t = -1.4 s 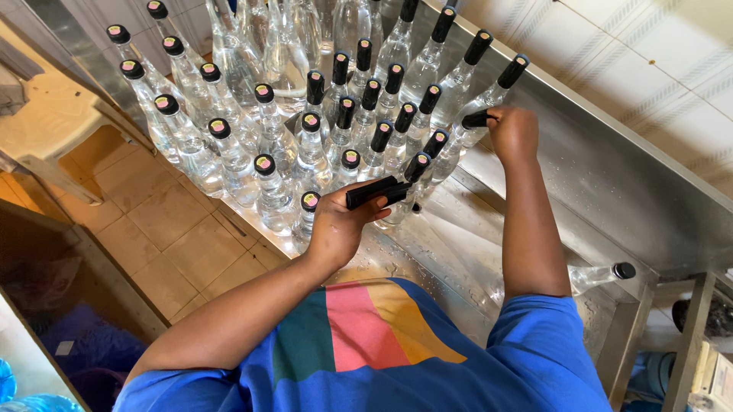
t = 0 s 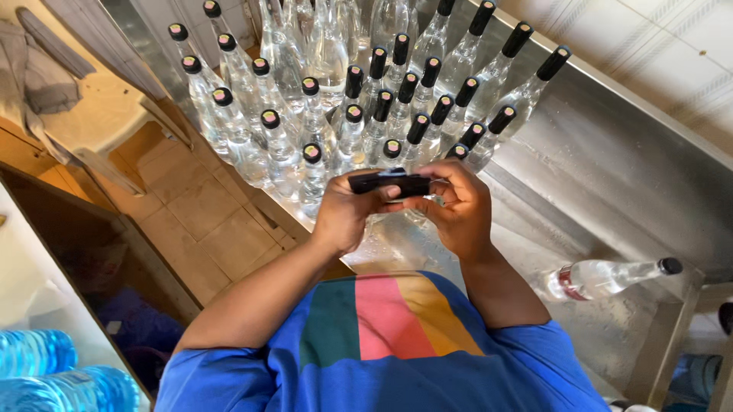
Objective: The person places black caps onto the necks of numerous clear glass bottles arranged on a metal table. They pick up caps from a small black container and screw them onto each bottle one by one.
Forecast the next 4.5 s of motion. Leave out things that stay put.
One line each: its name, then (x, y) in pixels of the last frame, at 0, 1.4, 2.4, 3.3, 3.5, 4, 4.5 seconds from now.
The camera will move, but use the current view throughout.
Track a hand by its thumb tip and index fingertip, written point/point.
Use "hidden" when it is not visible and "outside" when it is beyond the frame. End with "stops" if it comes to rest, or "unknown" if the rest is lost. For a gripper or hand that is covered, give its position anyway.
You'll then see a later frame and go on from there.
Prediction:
stack of black cap sleeves: (387, 184) (302, 183) (291, 191) (309, 195) (326, 207) stops
black cap sleeve: hidden (388, 174) (388, 149) (390, 155) (378, 160) stops
left hand: (396, 188)/(390, 176) (309, 195)/(317, 182) (294, 184)/(303, 176) (311, 192)/(317, 185) (332, 203)/(330, 196) (347, 217)/(345, 204) (337, 218)/(342, 198)
right hand: (405, 201)/(422, 169) (405, 208)/(407, 182) (392, 159)/(380, 145) (370, 177)/(396, 162) (368, 194)/(394, 168) (351, 211)/(360, 203) (363, 219)/(369, 209)

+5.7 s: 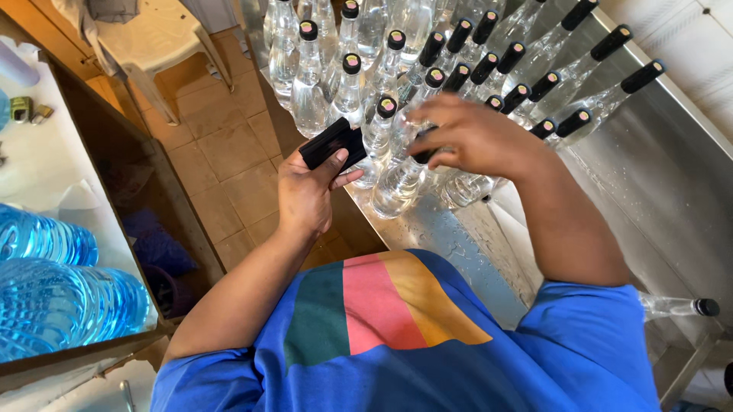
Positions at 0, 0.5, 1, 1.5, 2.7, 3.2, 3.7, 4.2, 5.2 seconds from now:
stack of black cap sleeves: (333, 147) (341, 152) (380, 167) (375, 163) (316, 143) (322, 137) (335, 138) (350, 137) (339, 137)
black cap sleeve: hidden hidden hidden (396, 164) (383, 109) (381, 106) hidden hidden (382, 110)
black cap sleeve: hidden hidden hidden hidden hidden hidden hidden (376, 130) (439, 68)
left hand: (344, 152)/(339, 135) (357, 155)/(350, 144) (400, 174)/(393, 159) (387, 171)/(385, 154) (327, 142)/(323, 130) (333, 144)/(330, 128) (351, 144)/(342, 131) (365, 144)/(360, 131) (352, 138)/(345, 127)
right hand: (423, 166)/(408, 145) (397, 170)/(429, 106) (402, 180)/(416, 150) (406, 168)/(413, 155) (389, 115)/(382, 108) (380, 131)/(377, 95) (363, 118)/(358, 96) (378, 126)/(392, 98) (459, 62)/(450, 57)

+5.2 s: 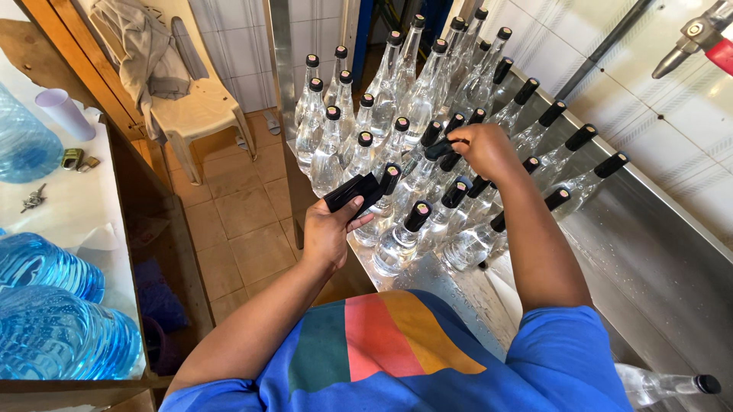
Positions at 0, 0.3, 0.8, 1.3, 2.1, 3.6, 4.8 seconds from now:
stack of black cap sleeves: (353, 195) (353, 196) (351, 195) (362, 182) (326, 152) (316, 97) (310, 94)
black cap sleeve: (439, 149) (436, 142) (419, 159) (432, 156) stops
black cap sleeve: hidden hidden hidden hidden (333, 152) (354, 107) (318, 71)
left hand: (363, 195)/(359, 187) (363, 196)/(359, 188) (360, 196)/(356, 188) (377, 189)/(375, 180) (333, 168)/(341, 160) (315, 100)/(321, 98) (318, 110)/(323, 107)
right hand: (455, 145)/(448, 141) (432, 148)/(429, 125) (417, 173)/(421, 157) (374, 188)/(386, 172) (340, 166)/(355, 161) (365, 117)/(374, 109) (299, 95)/(319, 89)

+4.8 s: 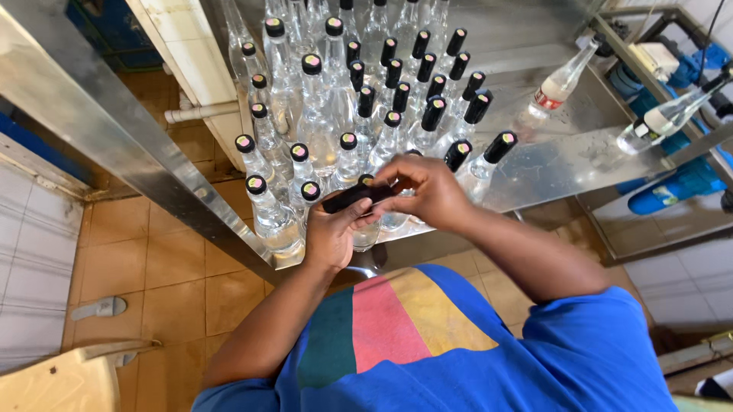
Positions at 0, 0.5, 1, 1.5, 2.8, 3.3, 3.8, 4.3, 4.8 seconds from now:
stack of black cap sleeves: (353, 199) (361, 197) (358, 195) (331, 187) (324, 191) (330, 191) (320, 198) (304, 195) (287, 199)
black cap sleeve: hidden (386, 199) (400, 191) (397, 112) hidden (384, 129) stops
black cap sleeve: hidden hidden hidden hidden hidden hidden (348, 188) (375, 148) (356, 131)
left hand: (370, 198)/(360, 192) (376, 202)/(370, 193) (371, 196)/(366, 186) (336, 186)/(333, 181) (332, 191)/(326, 184) (337, 194)/(330, 186) (336, 199)/(329, 190) (318, 195)/(312, 187) (296, 196)/(287, 190)
right hand: (375, 210)/(377, 181) (388, 185)/(394, 182) (435, 179)/(414, 171) (414, 105)/(407, 101) (349, 154)/(347, 125) (350, 187)/(353, 161) (356, 180)/(365, 172) (400, 156)/(382, 149) (372, 123)/(364, 119)

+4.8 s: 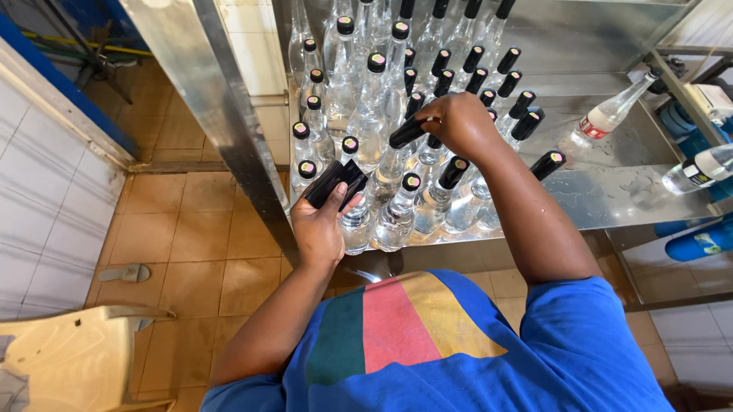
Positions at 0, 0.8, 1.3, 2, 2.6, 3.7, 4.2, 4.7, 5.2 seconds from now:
stack of black cap sleeves: (336, 185) (345, 186) (350, 184) (379, 195) (382, 216) (343, 214) (343, 215) (351, 214) (349, 215)
black cap sleeve: (407, 133) (392, 147) stops
black cap sleeve: hidden hidden hidden hidden (410, 220) (412, 176) (410, 179) (403, 186) (406, 187)
left hand: (345, 183)/(337, 177) (356, 185)/(349, 180) (361, 182)/(354, 179) (396, 200)/(389, 189) (399, 226)/(396, 212) (361, 215)/(357, 207) stops
right hand: (423, 127)/(417, 122) (391, 166)/(387, 134) (371, 159)/(370, 137) (404, 194)/(405, 190) (412, 217)/(413, 211) (423, 171)/(418, 166) (411, 194)/(407, 179) (403, 195)/(402, 178) (405, 203)/(397, 164)

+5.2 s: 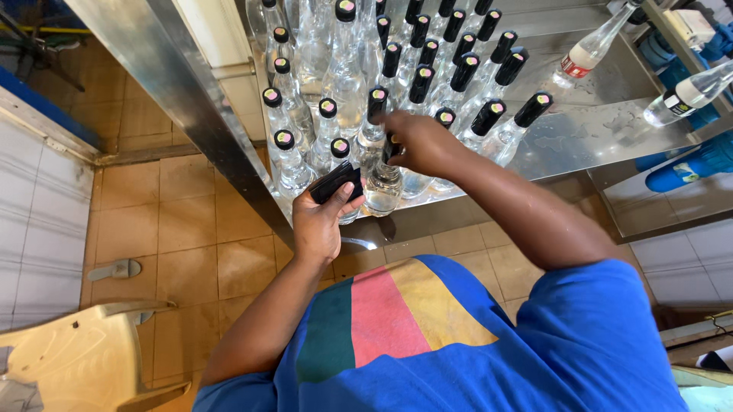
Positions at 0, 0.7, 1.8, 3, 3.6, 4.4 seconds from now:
stack of black cap sleeves: (337, 184) (389, 173) (503, 83) (297, 202) (291, 193) (269, 197)
black cap sleeve: hidden hidden hidden hidden (324, 187) (328, 103)
left hand: (353, 184)/(348, 176) (407, 172)/(402, 163) (515, 79)/(509, 71) (307, 207)/(305, 198) (318, 193)/(315, 183) (283, 192)/(274, 185)
right hand: (392, 165)/(379, 124) (466, 136)/(484, 122) (591, 118)/(617, 122) (314, 203)/(313, 169) (326, 177)/(340, 150) (346, 99)/(337, 94)

